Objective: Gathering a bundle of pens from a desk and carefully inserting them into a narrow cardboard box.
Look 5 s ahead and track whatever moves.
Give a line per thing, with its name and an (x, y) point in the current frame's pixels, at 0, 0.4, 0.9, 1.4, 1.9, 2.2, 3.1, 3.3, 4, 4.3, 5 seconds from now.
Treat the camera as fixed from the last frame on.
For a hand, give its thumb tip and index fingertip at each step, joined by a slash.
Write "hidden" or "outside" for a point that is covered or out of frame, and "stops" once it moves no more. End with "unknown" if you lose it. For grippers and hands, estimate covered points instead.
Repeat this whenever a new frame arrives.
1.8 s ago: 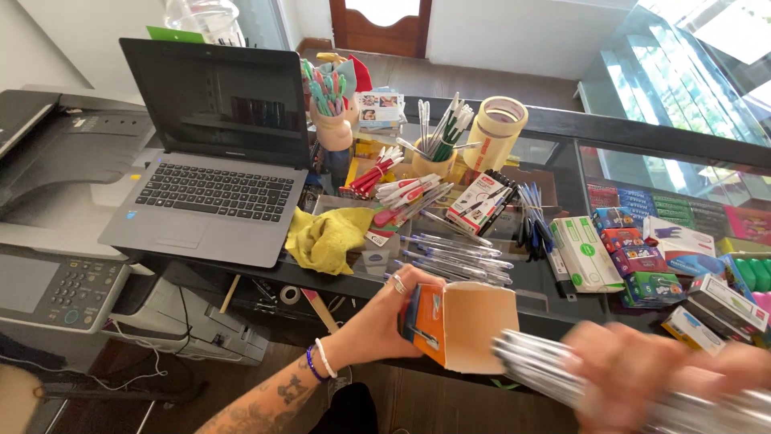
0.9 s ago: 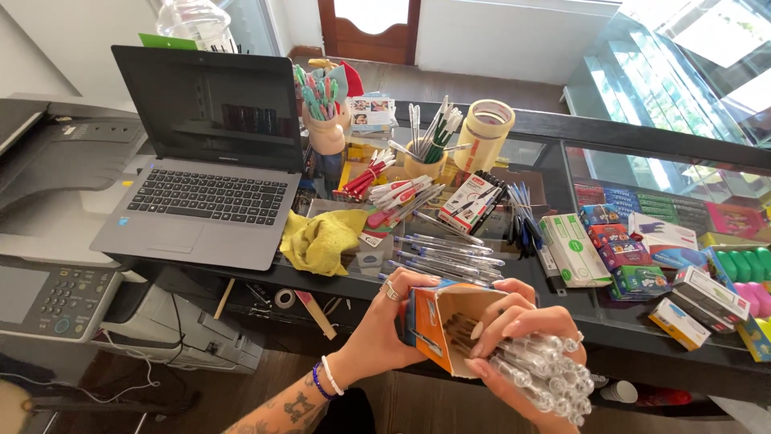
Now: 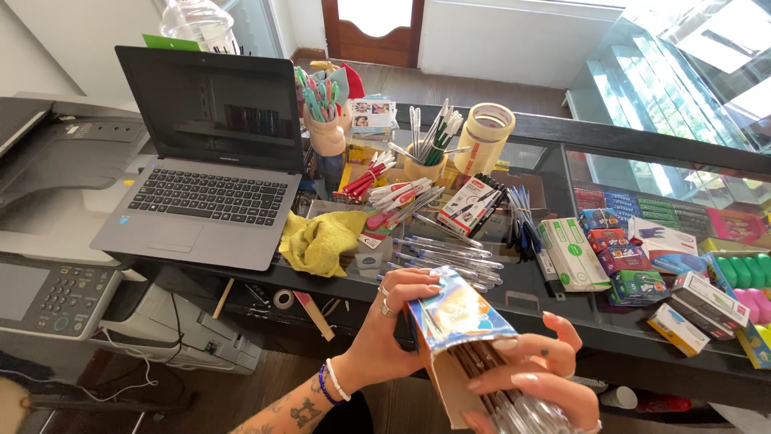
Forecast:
orange and blue cardboard pen box: (460, 334) (473, 334) (467, 327) (464, 331) (474, 329) (470, 333) (458, 341) (447, 330) (442, 307) (432, 304) (438, 309)
bundle of clear pens with black tips: (512, 398) (596, 384) (583, 352) (559, 370) (627, 337) (605, 293) (611, 315) (585, 383) (485, 385) (473, 366) (464, 363)
left hand: (449, 343)/(436, 294) (456, 342)/(442, 285) (451, 350)/(438, 284) (451, 346)/(439, 284) (460, 355)/(453, 288) (452, 365)/(452, 301) (445, 372)/(443, 306) (437, 343)/(421, 281) (426, 314)/(410, 275) (428, 320)/(409, 274) (433, 328)/(416, 276)
right hand: (478, 402)/(522, 381) (629, 379)/(631, 361) (621, 336)/(617, 329) (521, 358)/(572, 344) (669, 310)/(664, 311) (648, 256)/(647, 265) (679, 318)/(669, 278) (568, 420)/(617, 369) (439, 353)/(491, 350) (416, 364)/(485, 320) (428, 394)/(450, 352)

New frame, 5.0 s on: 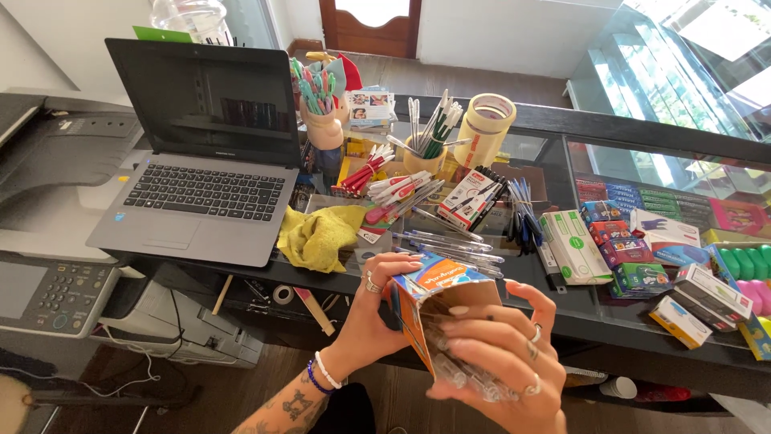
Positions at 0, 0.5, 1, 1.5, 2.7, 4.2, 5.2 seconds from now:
orange and blue cardboard pen box: (440, 304) (439, 311) (452, 303) (453, 295) (448, 264) (447, 287) (462, 295)
bundle of clear pens with black tips: (467, 358) (468, 349) (479, 339) (471, 328) (466, 274) (471, 285) (469, 295)
left hand: (434, 323)/(417, 270) (436, 339)/(429, 276) (436, 327)/(432, 269) (431, 319)/(428, 263) (440, 324)/(420, 263) (442, 346)/(432, 282) (443, 362)/(444, 289)
right hand: (431, 390)/(453, 347) (426, 391)/(454, 327) (468, 353)/(467, 341) (484, 368)/(469, 366) (477, 294)/(470, 284) (471, 299)/(491, 288) (497, 320)/(491, 263)

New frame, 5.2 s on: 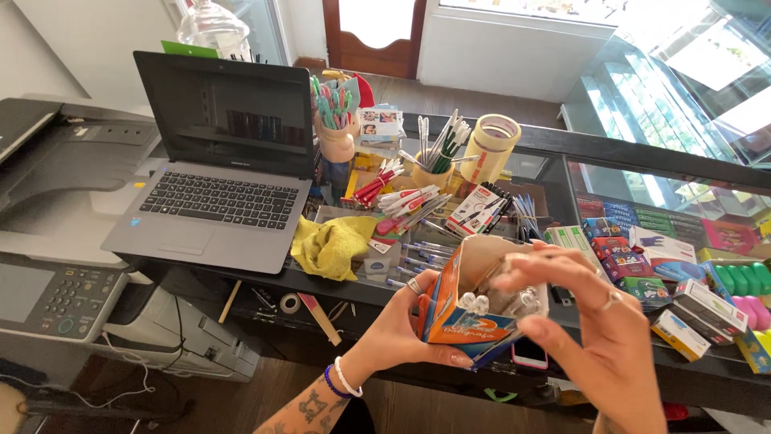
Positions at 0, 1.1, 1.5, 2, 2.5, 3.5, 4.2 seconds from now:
orange and blue cardboard pen box: (479, 301) (471, 297) (477, 318) (462, 346) (457, 361) (456, 373) (449, 389)
bundle of clear pens with black tips: (496, 297) (490, 307) (492, 321) (472, 386) (462, 398) (476, 328) (462, 351)
left hand: (464, 365)/(461, 295) (467, 360)/(449, 289) (463, 364)/(451, 290) (460, 384)/(465, 309) (448, 393)/(458, 325) (436, 415)/(465, 371) outside/(436, 384)
right hand: (524, 320)/(516, 267) (529, 335)/(533, 317) (476, 380)/(487, 360) (466, 412)/(450, 389) outside/(484, 432) (537, 327)/(490, 320) (493, 365)/(468, 345)

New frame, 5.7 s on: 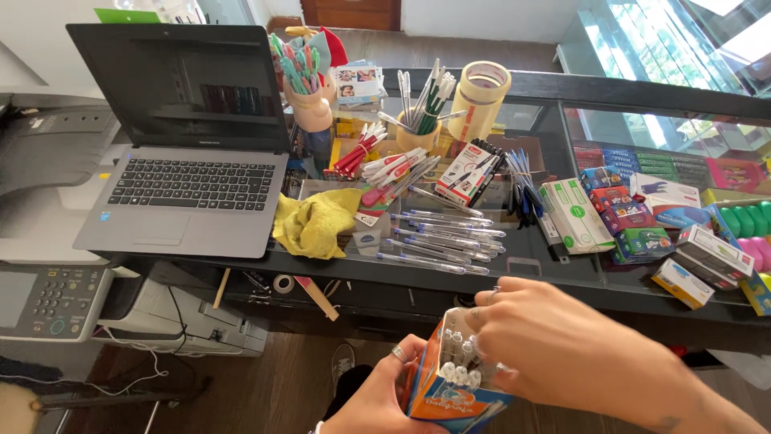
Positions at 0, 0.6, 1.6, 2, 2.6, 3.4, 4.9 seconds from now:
orange and blue cardboard pen box: (455, 380) (450, 373) (444, 373) (443, 367) (447, 364) (443, 365) (439, 365)
bundle of clear pens with black tips: (463, 358) (449, 348) (446, 340) (445, 334) (447, 337) (444, 338) (438, 330)
left hand: (449, 431)/(441, 364) (437, 432)/(442, 355) (439, 430)/(435, 361) (440, 424)/(431, 357) (440, 423)/(434, 352) (435, 424)/(426, 353) (433, 416)/(425, 348)
right hand: (491, 377)/(514, 369) (491, 360)/(463, 361) (464, 350)/(468, 338) (456, 362)/(458, 345) (452, 389)/(461, 342) (480, 344)/(491, 347) (459, 330)/(467, 325)

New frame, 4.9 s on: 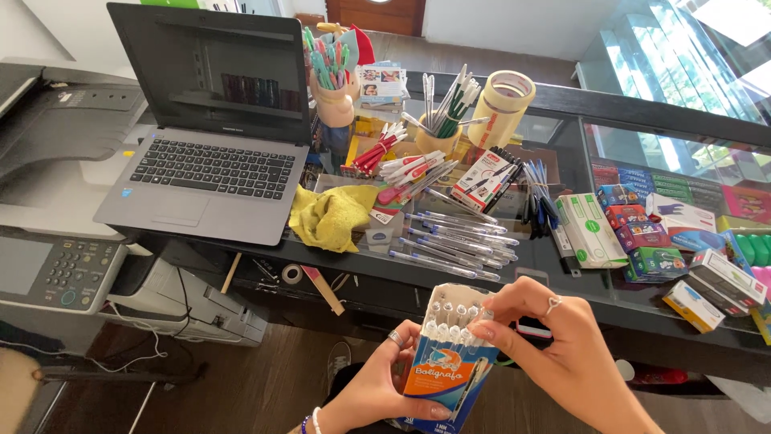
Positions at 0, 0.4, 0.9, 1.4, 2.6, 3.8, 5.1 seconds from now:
orange and blue cardboard pen box: (452, 362) (452, 363) (447, 359) (448, 362) (443, 360) stops
bundle of clear pens with black tips: (457, 325) (457, 326) (454, 317) (454, 320) (450, 315) (441, 306) (445, 312)
left hand: (445, 411)/(438, 345) (444, 414)/(435, 350) (441, 397)/(431, 347) (443, 398)/(434, 351) (441, 386)/(430, 352) (431, 372)/(423, 340) (428, 375)/(428, 344)
right hand: (478, 327)/(486, 324) (481, 331)/(493, 323) (479, 361)/(485, 307) (477, 357)/(482, 312) (463, 356)/(481, 302) (458, 340)/(478, 297) (479, 322)/(464, 313)

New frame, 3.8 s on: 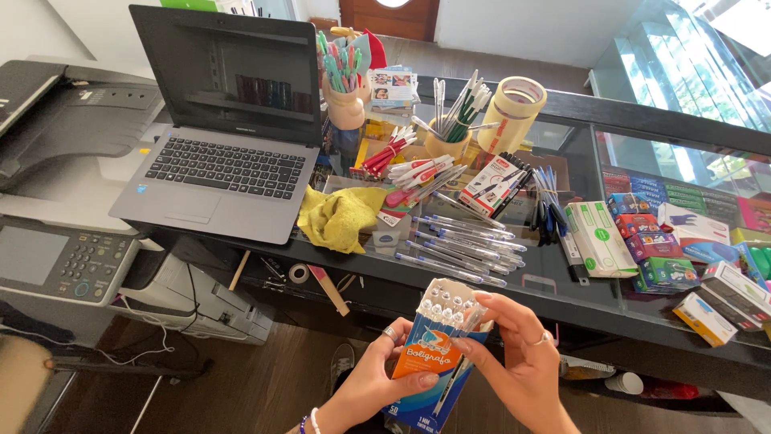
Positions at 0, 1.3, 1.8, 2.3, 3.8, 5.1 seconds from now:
bundle of clear pens with black tips: (447, 310) (450, 316) (452, 316) (454, 322) (458, 317) (451, 326)
left hand: (435, 376)/(428, 344) (432, 379)/(432, 348) (438, 383)/(432, 347) (451, 401)/(439, 347) (450, 391)/(430, 343) (446, 408)/(435, 347)
right hand: (463, 345)/(484, 302) (485, 327)/(470, 318) (468, 348)/(472, 335) (489, 360)/(494, 312) (446, 346)/(456, 326) (469, 307)/(475, 300)

